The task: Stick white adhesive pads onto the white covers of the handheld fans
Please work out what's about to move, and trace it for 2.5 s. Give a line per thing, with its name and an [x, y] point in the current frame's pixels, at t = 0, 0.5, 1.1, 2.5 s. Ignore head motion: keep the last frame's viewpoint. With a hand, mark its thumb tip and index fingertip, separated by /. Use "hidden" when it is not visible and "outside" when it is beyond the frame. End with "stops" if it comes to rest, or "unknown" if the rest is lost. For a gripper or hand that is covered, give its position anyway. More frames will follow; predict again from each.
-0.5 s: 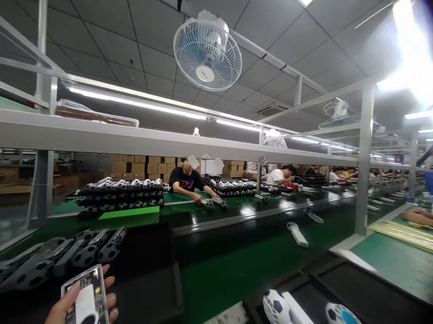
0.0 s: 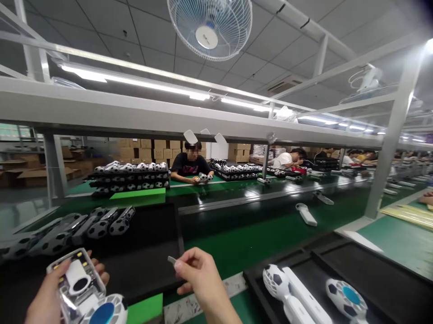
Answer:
soccer-pattern handheld fan: [87, 293] [140, 315] outside outside
white adhesive pad: [173, 261] [168, 283] outside outside
left hand: [92, 251]/[94, 258] [156, 299]/[165, 269] outside/[157, 301] outside/[160, 297]
right hand: [172, 261]/[179, 265] [165, 275]/[179, 279] [135, 307]/[157, 319] [154, 283]/[161, 319]

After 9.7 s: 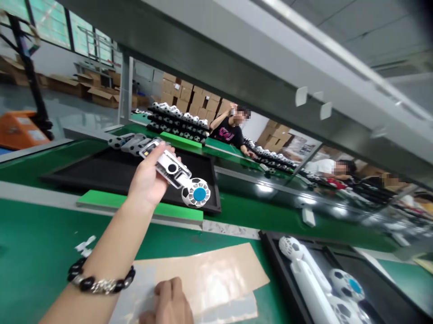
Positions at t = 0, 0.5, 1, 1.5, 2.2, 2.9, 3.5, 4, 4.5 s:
soccer-pattern handheld fan: [176, 173] [177, 181] [221, 212] [221, 212] [222, 211] [222, 211] [222, 212] [229, 219] [228, 211]
white adhesive pad: hidden [172, 275] [241, 218] [240, 218] [238, 219] [239, 218] [238, 218] [241, 228] [230, 216]
left hand: [168, 139]/[167, 147] [182, 150]/[183, 158] [243, 227]/[238, 210] [242, 228]/[240, 210] [244, 231]/[241, 210] [243, 228]/[239, 209] [245, 229]/[239, 210] [245, 236]/[252, 207] [235, 228]/[238, 186]
right hand: [155, 323]/[149, 298] [181, 274]/[191, 267] [246, 207]/[247, 220] [244, 211]/[247, 220] [244, 209]/[246, 221] [244, 205]/[248, 221] [242, 208]/[245, 222] [271, 197]/[256, 227] [239, 199]/[219, 195]

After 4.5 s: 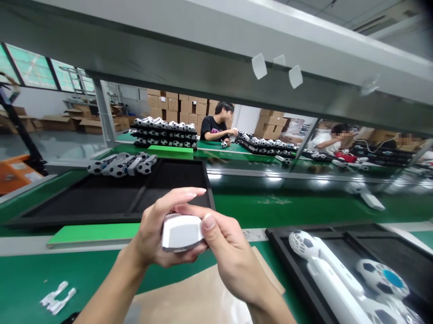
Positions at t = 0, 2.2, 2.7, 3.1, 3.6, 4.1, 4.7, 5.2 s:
soccer-pattern handheld fan: [147, 165] [106, 178] [143, 194] [201, 223] [201, 226] [202, 228] [201, 227] [198, 232]
left hand: [201, 247]/[190, 193] [96, 139]/[121, 160] [168, 185]/[160, 178] [195, 225]/[208, 214] [206, 228]/[212, 219] [211, 230]/[212, 220] [209, 229]/[212, 220] [205, 228]/[211, 222]
right hand: [193, 211]/[167, 211] outside unknown

